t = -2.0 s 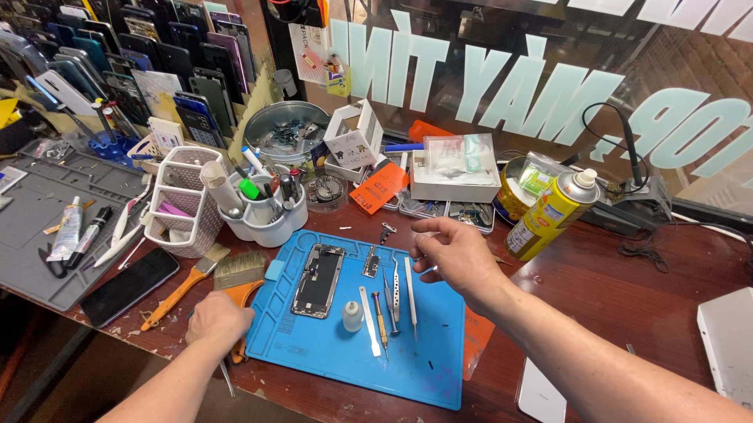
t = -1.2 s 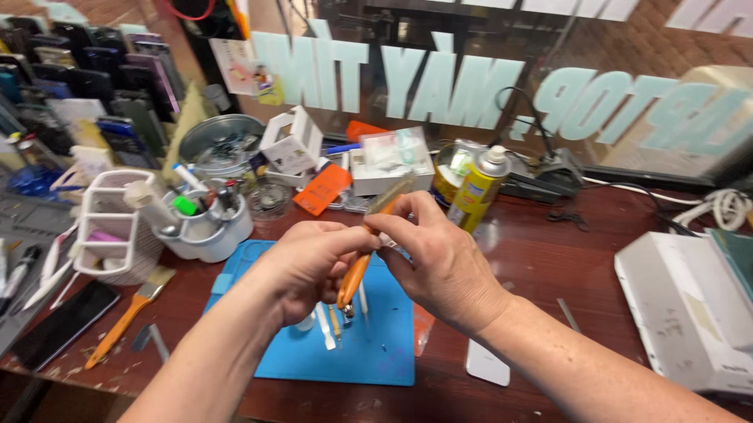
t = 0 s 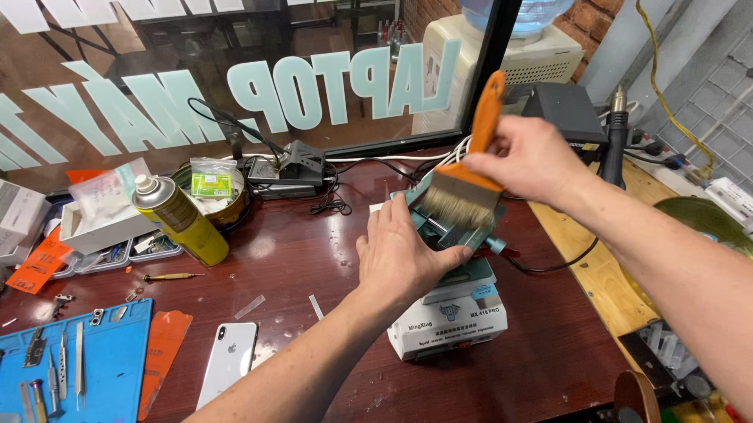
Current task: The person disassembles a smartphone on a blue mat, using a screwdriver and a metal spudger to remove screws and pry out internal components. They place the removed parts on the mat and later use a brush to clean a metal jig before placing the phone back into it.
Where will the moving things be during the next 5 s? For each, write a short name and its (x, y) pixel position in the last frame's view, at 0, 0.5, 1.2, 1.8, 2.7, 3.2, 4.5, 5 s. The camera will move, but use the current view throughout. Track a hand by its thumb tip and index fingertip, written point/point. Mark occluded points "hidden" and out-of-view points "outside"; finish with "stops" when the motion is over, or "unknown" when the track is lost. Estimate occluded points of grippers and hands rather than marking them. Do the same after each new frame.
wide paintbrush with orange handle: (473, 168) (474, 174) (497, 160) (506, 154) (506, 167) (481, 155) (469, 160) (497, 114)
left hand: (471, 259)/(411, 203) (472, 260)/(403, 197) (424, 210)/(402, 193) (407, 211)/(406, 208) stops
right hand: (478, 158)/(486, 144) (482, 161)/(482, 159) (510, 121)/(508, 139) (499, 143)/(493, 135) (503, 162)/(504, 156) (478, 140)/(493, 143) (446, 159)/(461, 149) (472, 122)/(491, 128)

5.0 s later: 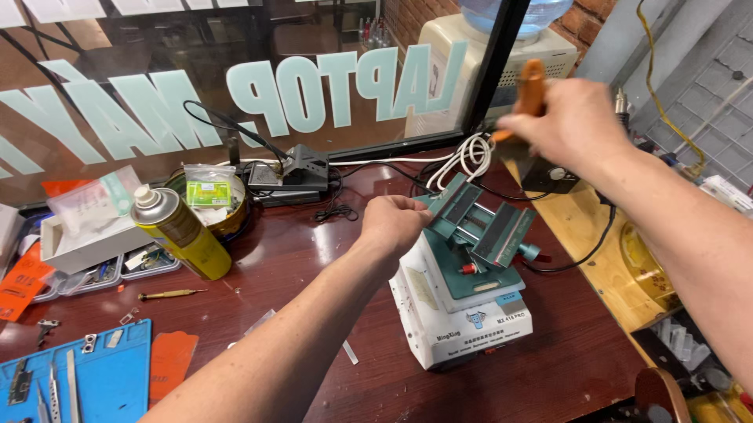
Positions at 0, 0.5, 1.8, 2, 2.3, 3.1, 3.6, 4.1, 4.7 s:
wide paintbrush with orange handle: (524, 118) (507, 173) (564, 344) stops
white iPhone back housing: (242, 355) (242, 355) (242, 355) (242, 355) (242, 388) (306, 267) (411, 204) (493, 210) (468, 221)
left hand: (427, 215)/(425, 216) (425, 210)/(421, 210) (430, 252)/(427, 235) (299, 307)/(294, 298) (261, 396)/(214, 393) (267, 265)/(328, 264) (378, 191)/(426, 205) (493, 244)/(468, 208) (428, 249)/(407, 256)
right hand: (493, 126)/(510, 130) (517, 134)/(523, 142) (563, 249)/(550, 253) (532, 252)/(535, 247) (495, 252)/(485, 228) (396, 255)/(389, 250) (518, 211)/(505, 206) (511, 177)/(508, 188) (499, 191)/(494, 190)

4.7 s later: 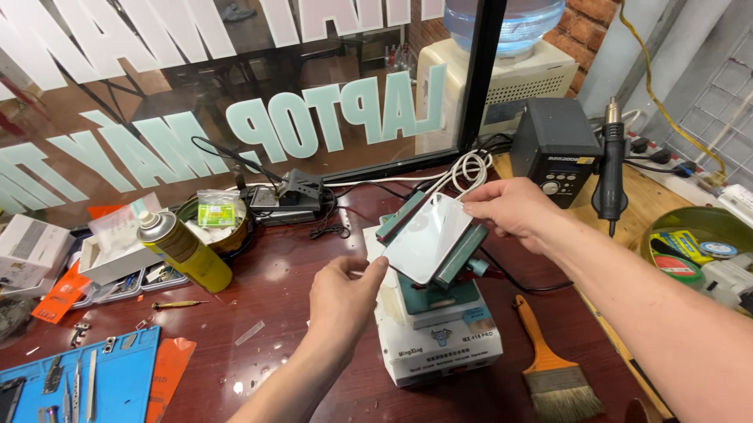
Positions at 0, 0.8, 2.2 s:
white iPhone back housing: (426, 239) (407, 225) (418, 233)
left hand: (383, 265)/(369, 271) (400, 246)/(366, 214) (449, 289)/(404, 206)
right hand: (469, 210)/(466, 208) (502, 237)/(503, 243) (477, 277)/(492, 269)

